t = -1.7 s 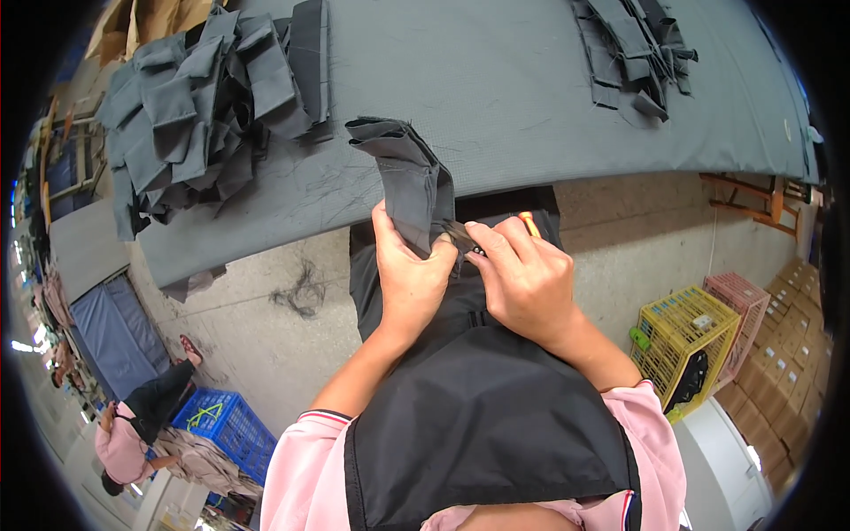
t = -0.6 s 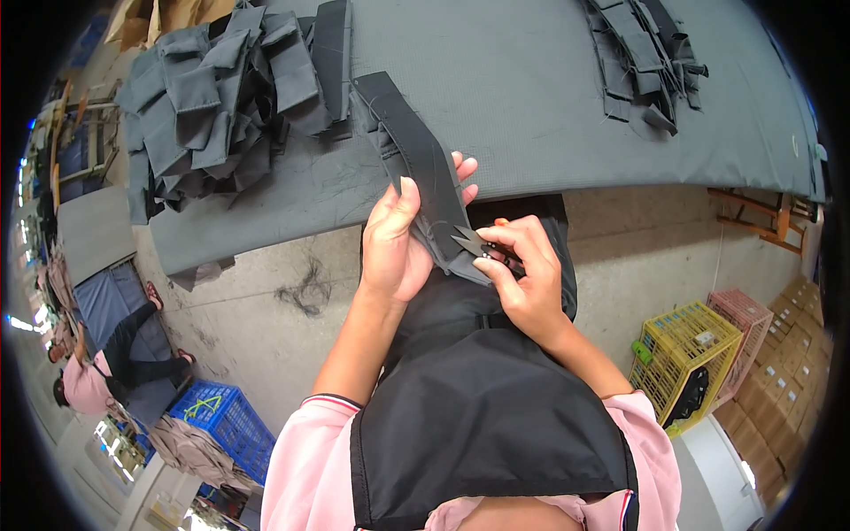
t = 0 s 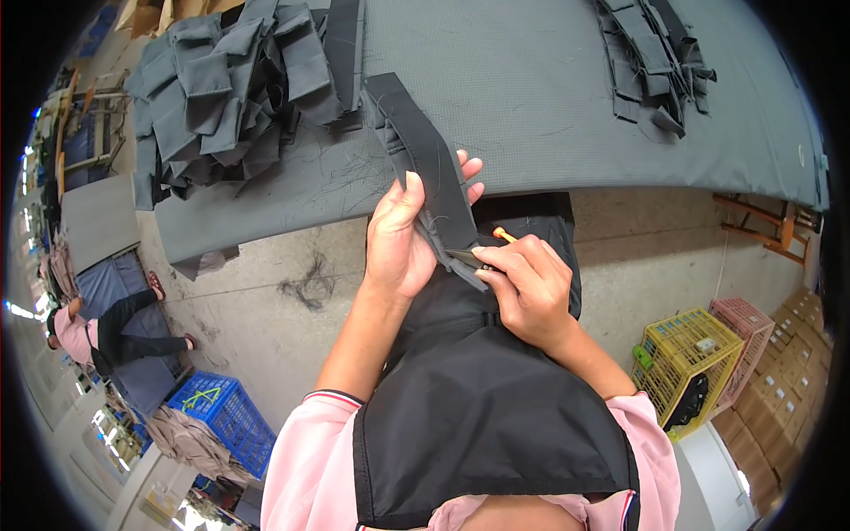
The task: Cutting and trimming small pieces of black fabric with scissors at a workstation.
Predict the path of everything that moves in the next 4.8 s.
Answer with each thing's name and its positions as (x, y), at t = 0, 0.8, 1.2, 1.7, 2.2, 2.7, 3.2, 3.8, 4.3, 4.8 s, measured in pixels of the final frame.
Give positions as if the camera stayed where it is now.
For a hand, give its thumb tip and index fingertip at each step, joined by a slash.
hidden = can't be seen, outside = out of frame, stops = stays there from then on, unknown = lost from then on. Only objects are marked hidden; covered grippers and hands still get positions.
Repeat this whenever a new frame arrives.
dark gray sewn fabric strip: (428, 173) (429, 168) (436, 174) (430, 173) (438, 179) (439, 198) (458, 204) (458, 195) (450, 232) (456, 239)
black thread snips with orange cord: (481, 262) (499, 243) (473, 231) (518, 234) (509, 237) (509, 235) (464, 250) (476, 248) (524, 228) (515, 223)
left hand: (405, 166)/(448, 149) (410, 173)/(452, 153) (416, 186)/(457, 165) (400, 190)/(431, 171) (409, 193)/(442, 174) (424, 200)/(452, 176) (445, 211)/(480, 190) (437, 198)/(456, 185) (437, 200)/(461, 190) (450, 210)/(468, 204)
right hand: (482, 271)/(486, 251) (493, 248)/(494, 224) (476, 239)/(480, 217) (510, 243)/(519, 222) (505, 242)/(513, 218) (501, 245)/(507, 223) (457, 264)/(466, 234) (455, 249)/(469, 212) (511, 239)/(524, 208) (513, 227)/(516, 205)

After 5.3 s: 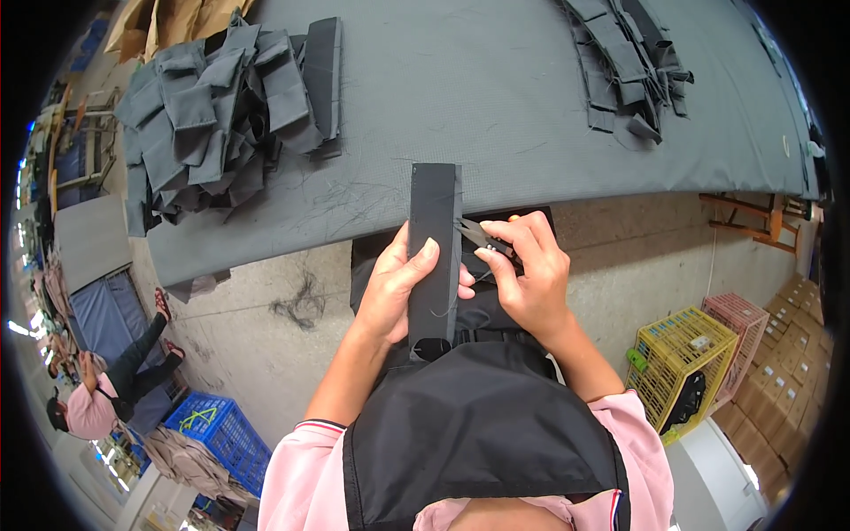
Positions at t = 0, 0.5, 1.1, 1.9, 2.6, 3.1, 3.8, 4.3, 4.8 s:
dark gray sewn fabric strip: (436, 262) (435, 264) (433, 265) (441, 259) (452, 264) (448, 271) (444, 295) (436, 228) (434, 229)
black thread snips with orange cord: (490, 243) (489, 247) (491, 248) (479, 235) (506, 197) (494, 201) (518, 224) (535, 227) (528, 214)
left hand: (432, 236)/(447, 222) (436, 241)/(449, 225) (436, 241)/(449, 231) (458, 255)/(465, 227) (446, 232)/(470, 211) (435, 220)/(461, 191) (438, 252)/(476, 233) (454, 245)/(452, 200) (464, 244)/(454, 192)
right hand: (484, 248)/(492, 227) (487, 251)/(491, 232) (487, 251)/(494, 233) (479, 238)/(483, 219) (475, 205)/(479, 191) (488, 209)/(491, 185) (531, 232)/(517, 209) (526, 236)/(531, 212) (505, 220)/(522, 190)

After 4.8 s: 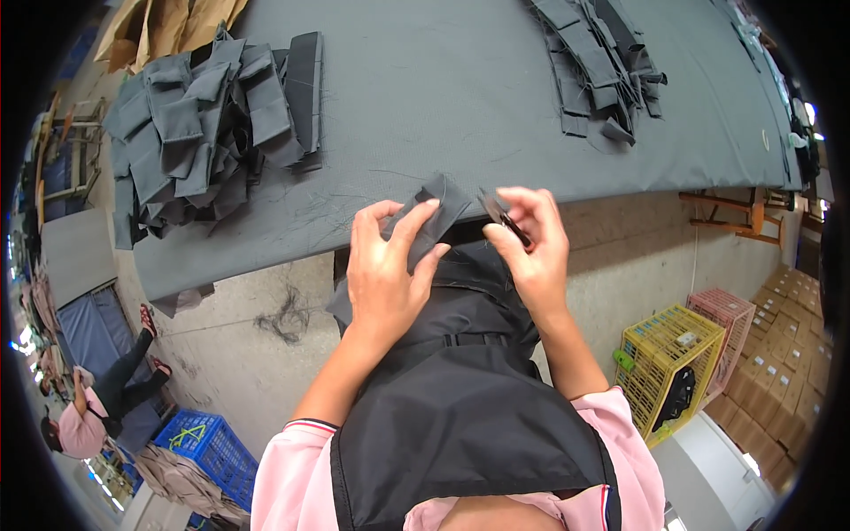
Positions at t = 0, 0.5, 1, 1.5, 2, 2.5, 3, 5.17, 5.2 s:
dark gray sewn fabric strip: (414, 236) (430, 240) (430, 244) (435, 255) (435, 252) (432, 255) (436, 268) (432, 249) (433, 250)
black thread snips with orange cord: (506, 219) (485, 193) (475, 230) (483, 236) (493, 248) (478, 241) (486, 251) (473, 254) (474, 260)
left hand: (444, 251)/(433, 200) (437, 235)/(442, 222) (439, 244)/(434, 222) (432, 250)/(447, 236) (447, 252)/(447, 233) (447, 262)/(438, 240) (453, 281)/(448, 254) (443, 265)/(440, 244) (439, 259)/(439, 243)
right hand: (483, 226)/(499, 196) (471, 198)/(479, 188) (473, 235)/(480, 218) (472, 246)/(480, 223) (482, 251)/(492, 232) (481, 247)/(486, 226) (493, 260)/(492, 239) (447, 256)/(462, 252) (446, 258)/(460, 257)

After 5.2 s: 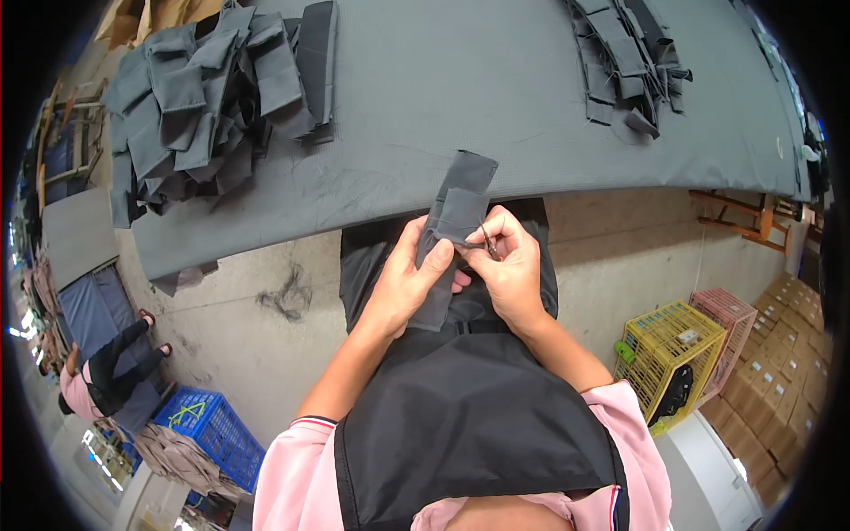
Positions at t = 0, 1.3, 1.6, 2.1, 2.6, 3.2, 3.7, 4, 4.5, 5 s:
black thread snips with orange cord: (490, 244) (482, 245) (495, 244) (474, 252) (469, 258) (519, 236) (506, 233) (504, 236) (497, 232) (476, 222)
left hand: (455, 242)/(453, 224) (441, 220)/(439, 196) (445, 226)/(441, 206) (451, 253)/(444, 220) (458, 267)/(452, 231) (445, 246)/(449, 221) (444, 249)/(449, 228) (444, 251)/(450, 228) (448, 257)/(448, 217) (458, 263)/(444, 208)
right hand: (461, 241)/(476, 240) (484, 255)/(489, 235) (488, 253)/(496, 235) (480, 262)/(478, 239) (479, 267)/(478, 245) (509, 245)/(522, 220) (503, 239)/(517, 215) (506, 241)/(513, 219) (496, 240)/(508, 215) (491, 244)/(488, 212)

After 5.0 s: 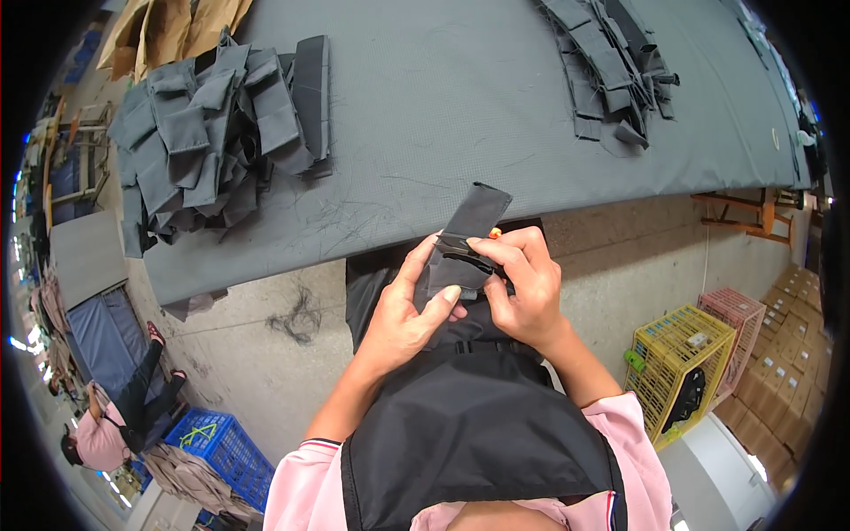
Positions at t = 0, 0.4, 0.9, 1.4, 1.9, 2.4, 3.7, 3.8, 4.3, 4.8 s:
dark gray sewn fabric strip: (457, 260) (456, 260) (453, 255) (390, 212) (399, 209) (436, 229) (456, 247) (457, 247) (437, 231) (426, 217)
black thread snips with orange cord: (471, 248) (475, 250) (472, 244) (479, 303) (459, 303) (459, 310) (457, 317) (457, 316) (471, 320) (463, 310)
left hand: (455, 288)/(441, 235) (455, 290)/(443, 239) (453, 278)/(445, 240) (375, 189)/(393, 190) (388, 185)/(400, 188) (437, 204)/(437, 197) (464, 229)/(471, 226) (465, 229)/(471, 226) (447, 215)/(451, 210) (417, 195)/(432, 191)
right hand: (488, 268)/(481, 239) (491, 266)/(480, 236) (488, 250)/(478, 230) (476, 310)/(480, 288) (462, 309)/(463, 288) (469, 317)/(464, 297) (471, 324)/(460, 305) (471, 324)/(459, 306) (475, 332)/(468, 314) (464, 316)/(464, 298)

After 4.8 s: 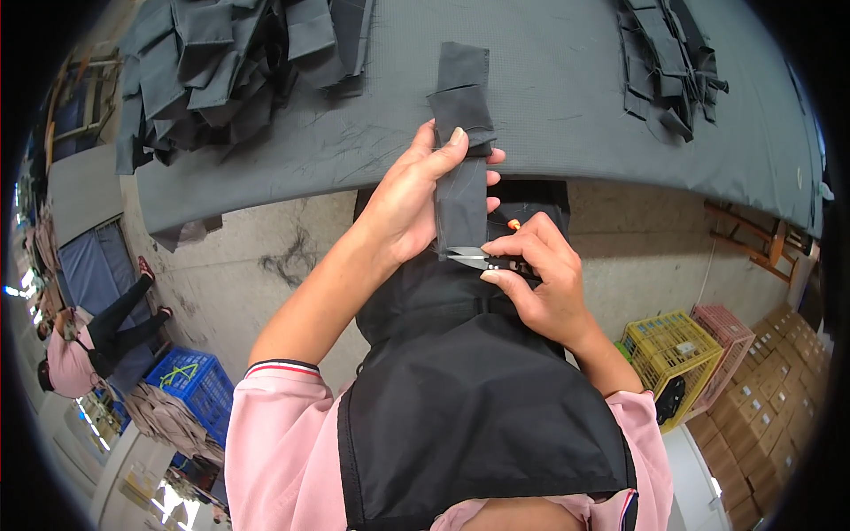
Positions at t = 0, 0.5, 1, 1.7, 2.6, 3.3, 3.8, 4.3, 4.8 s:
dark gray sewn fabric strip: (464, 153) (467, 157) (473, 155) (478, 162) (457, 149) (456, 158) (455, 155) (459, 151) (462, 147)
black thread snips with orange cord: (489, 262) (484, 268) (491, 261) (487, 269) (519, 237) (523, 237) (502, 231) stops
left hand: (458, 126)/(473, 128) (472, 134)/(470, 134) (477, 132)/(467, 128) (478, 138)/(474, 138) (461, 109)/(454, 102) (461, 122)/(449, 117) (452, 119)/(455, 122) (454, 119)/(457, 123) (465, 125)/(455, 116)
right hand: (488, 268)/(493, 248) (488, 279)/(493, 259) (488, 271)/(492, 247) (491, 278)/(494, 259) (510, 252)/(525, 219) (518, 247)/(526, 223) (498, 241)/(513, 218) (500, 241)/(510, 219) (507, 249)/(516, 225)

